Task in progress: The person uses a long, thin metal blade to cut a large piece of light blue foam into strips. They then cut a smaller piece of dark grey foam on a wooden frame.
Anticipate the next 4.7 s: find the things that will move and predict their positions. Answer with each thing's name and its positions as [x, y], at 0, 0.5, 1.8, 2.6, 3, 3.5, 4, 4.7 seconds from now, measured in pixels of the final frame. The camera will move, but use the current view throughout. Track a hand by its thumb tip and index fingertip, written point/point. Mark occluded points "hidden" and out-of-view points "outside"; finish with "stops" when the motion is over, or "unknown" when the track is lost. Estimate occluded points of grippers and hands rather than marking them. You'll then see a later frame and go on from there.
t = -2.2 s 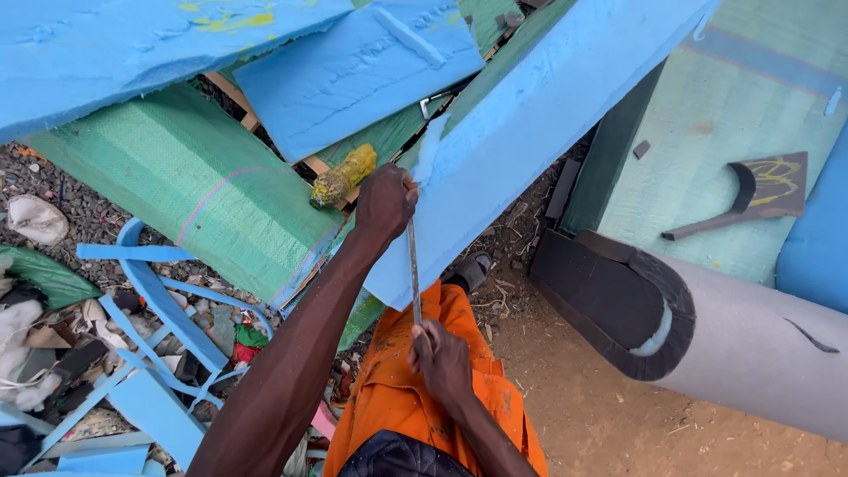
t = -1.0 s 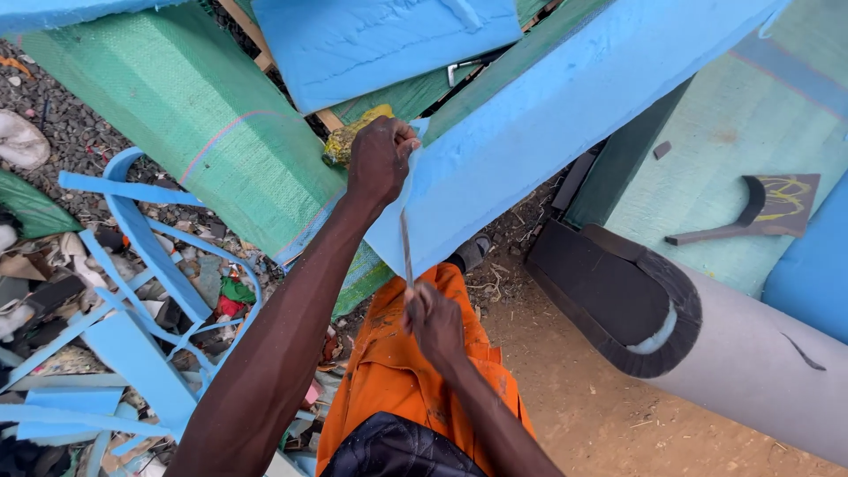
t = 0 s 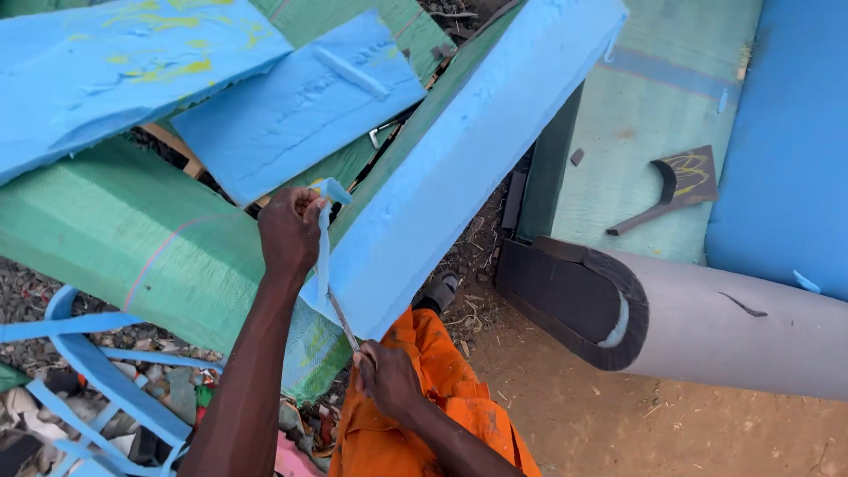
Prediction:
long thin metal blade: [339, 315] [367, 329] outside outside outside outside [445, 33] [354, 147]
long ragged blue foam strip: [325, 212] [283, 193] hidden hidden hidden hidden hidden [47, 68]
left hand: [323, 200]/[321, 202] [268, 181]/[264, 186] [570, 121]/[526, 58] [554, 113]/[532, 60] [604, 71]/[556, 14] [607, 49]/[563, 3] [506, 121]/[482, 114] [445, 196]/[420, 185]
right hand: [355, 361]/[362, 384] [412, 384]/[424, 409] [595, 46]/[584, 57] outside outside outside [529, 36]/[529, 44] [430, 139]/[436, 146]

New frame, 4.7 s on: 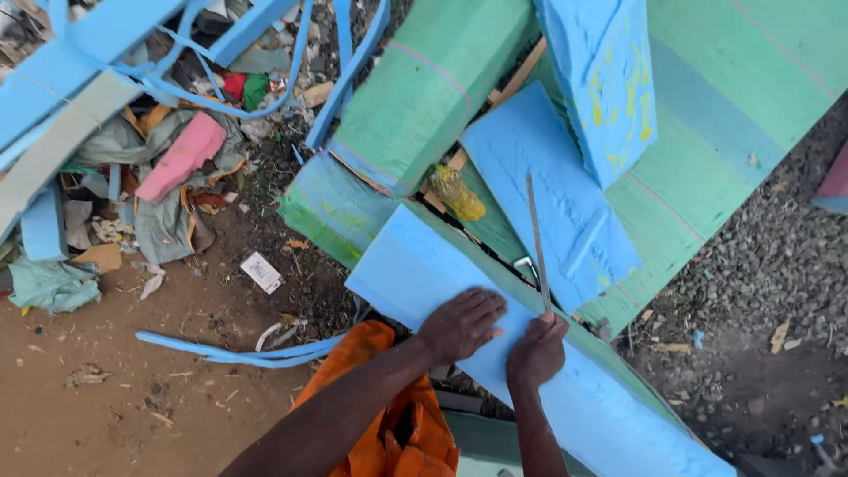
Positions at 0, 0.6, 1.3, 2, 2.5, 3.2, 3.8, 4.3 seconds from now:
long thin metal blade: [538, 242] [541, 246] [557, 267] [544, 275] [545, 276] [546, 279] [567, 274] [500, 301]
long blue foam slab with yellow glue smears: [599, 80] [599, 80] [599, 80] [599, 80] [599, 80] outside outside outside
long ragged blue foam strip: [603, 33] [603, 33] [603, 33] outside outside outside stops
left hand: [500, 337]/[508, 311] [435, 284]/[438, 250] [428, 283]/[430, 244] [576, 9]/outside outside [570, 22]/outside outside outside
right hand: [552, 319]/[542, 323] [562, 318]/[554, 324] [563, 335]/[556, 341] [551, 341]/[540, 344] unknown

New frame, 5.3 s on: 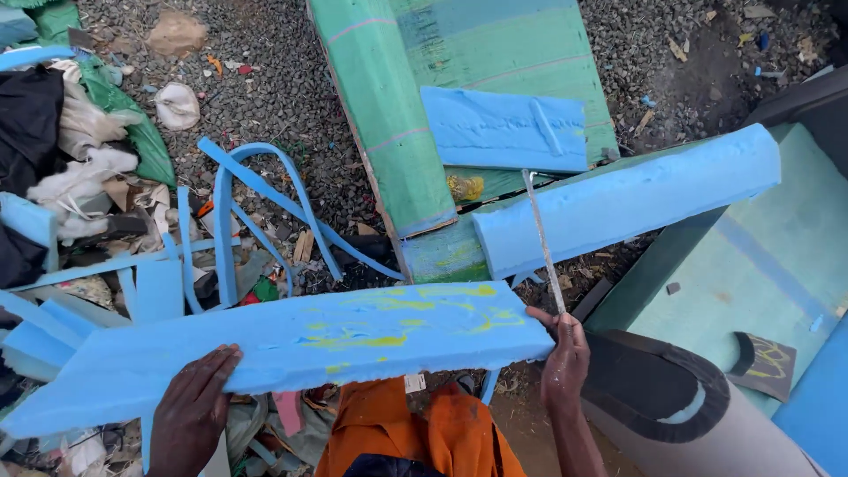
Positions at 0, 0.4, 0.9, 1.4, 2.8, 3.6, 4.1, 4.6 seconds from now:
long thin metal blade: [543, 241] [513, 195] [512, 173] [494, 205] [522, 210] [489, 224] [446, 238] [393, 252]
long blue foam slab with yellow glue smears: [292, 344] [303, 325] [337, 279] [365, 282] [343, 273] [356, 287] [347, 293] [283, 287]
left hand: [224, 388]/[239, 351] [244, 349]/[248, 328] [253, 310]/[258, 310] [247, 295]/[256, 301] [440, 286]/[472, 242] [463, 225]/[460, 207] [472, 221]/[476, 213] [471, 219]/[470, 212]
right hand: [568, 320]/[546, 311] [530, 268]/[515, 268] [513, 245]/[506, 242] [485, 281]/[484, 273] [506, 281]/[493, 278] [457, 263]/[444, 272] [425, 259]/[414, 269] [368, 266]/[359, 282]

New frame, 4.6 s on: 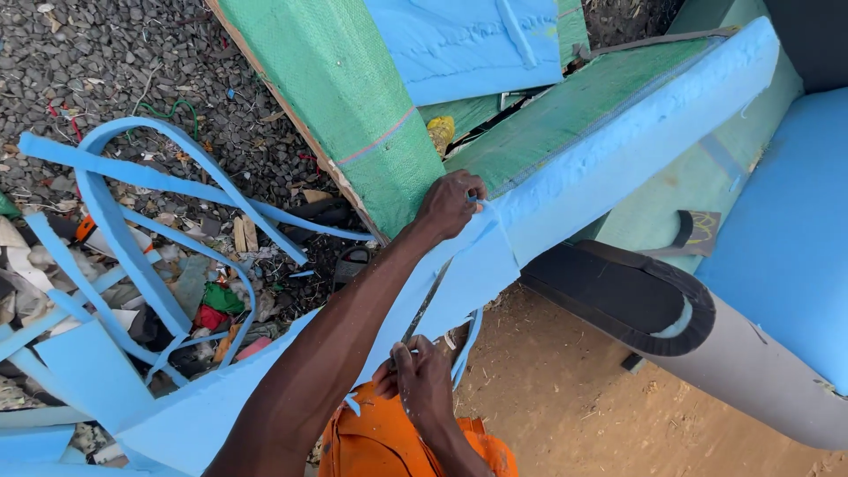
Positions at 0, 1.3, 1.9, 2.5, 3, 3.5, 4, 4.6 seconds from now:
long thin metal blade: [427, 302] [449, 358] [550, 213] [471, 174] [555, 225] [493, 327] [437, 271] [434, 275]
long blue foam slab with yellow glue smears: [292, 364] [349, 351] [338, 355] [329, 376] [342, 354] [334, 365] [310, 370] [299, 366]
left hand: [481, 208]/[481, 202] [389, 191]/[384, 184] [494, 304]/[498, 264] [497, 315]/[481, 239] [464, 262]/[441, 247] [412, 257]/[393, 243] [397, 273]/[382, 266] [394, 262]/[384, 265]
right hand: [403, 330]/[400, 353] [479, 446]/[483, 461] [552, 327]/[532, 310] [511, 247]/[501, 243] [557, 314]/[543, 316] [546, 398]/[536, 385] [458, 269]/[472, 280] [450, 275]/[463, 276]

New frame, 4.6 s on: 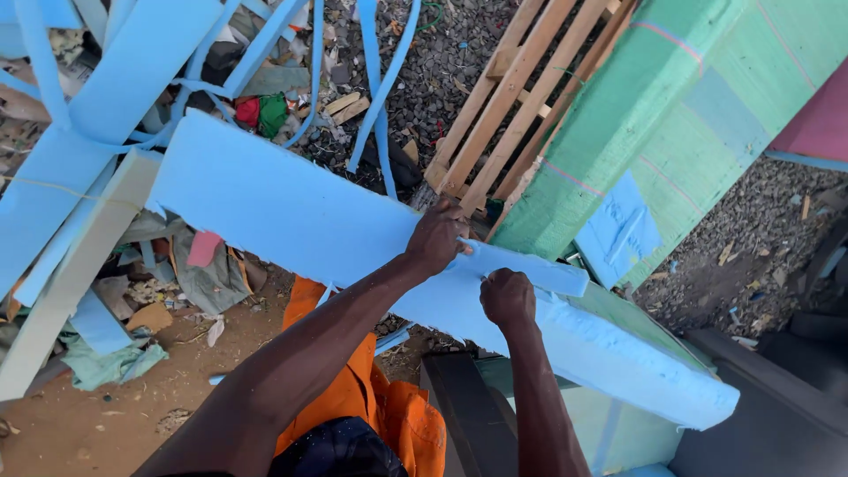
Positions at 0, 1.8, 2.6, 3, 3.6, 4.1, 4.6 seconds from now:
long thin metal blade: [482, 278] [430, 410] [589, 389] [572, 315] [560, 303] [546, 292] [529, 286]
long blue foam slab with yellow glue smears: [305, 212] outside [659, 226] stops
left hand: [477, 240]/[466, 234] [820, 343]/outside [502, 312]/[530, 293] [534, 279]/[536, 278] [546, 292]/[546, 287] [541, 281]/[540, 277] [557, 273]/[555, 269]
right hand: [493, 291]/[498, 301] [418, 440]/[399, 443] [525, 423]/[507, 416] [523, 336]/[507, 327] [511, 310]/[495, 299] [503, 298]/[483, 286] [496, 291]/[469, 281]

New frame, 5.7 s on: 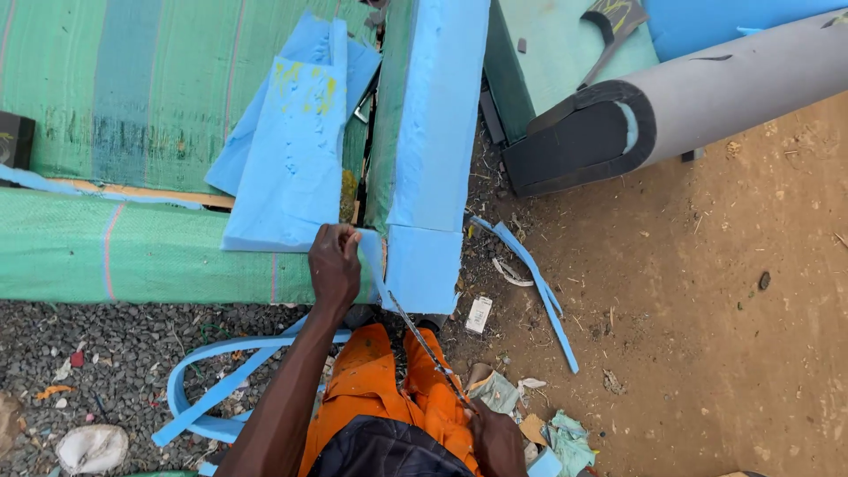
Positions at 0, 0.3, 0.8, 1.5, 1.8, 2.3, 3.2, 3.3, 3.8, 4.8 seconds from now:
long thin metal blade: [429, 351] [496, 309] [508, 186] [440, 296] [417, 306] [418, 277] [433, 284] [437, 304] [425, 272] [380, 186]
short blue foam strip: [375, 262] [324, 236] hidden hidden hidden hidden hidden hidden hidden hidden
thin blue foam sliver: hidden hidden hidden hidden hidden hidden [429, 267] [428, 262] [425, 264] [474, 348]
left hand: [353, 231]/[354, 233] [295, 210]/[296, 212] [381, 191]/[376, 204] [436, 297]/[438, 295] [430, 281]/[430, 286] [458, 312]/[467, 311] [430, 280]/[431, 284] [431, 280]/[431, 285] [425, 279]/[430, 281] [515, 291]/[524, 295]
right hand: [466, 403]/[463, 407] [516, 386]/[511, 394] [527, 264]/[517, 256] [467, 241]/[467, 239] [432, 254]/[435, 249] [424, 216]/[430, 215] [431, 229]/[430, 211] [425, 248]/[424, 230] [419, 211]/[415, 198] [442, 111]/[447, 113]

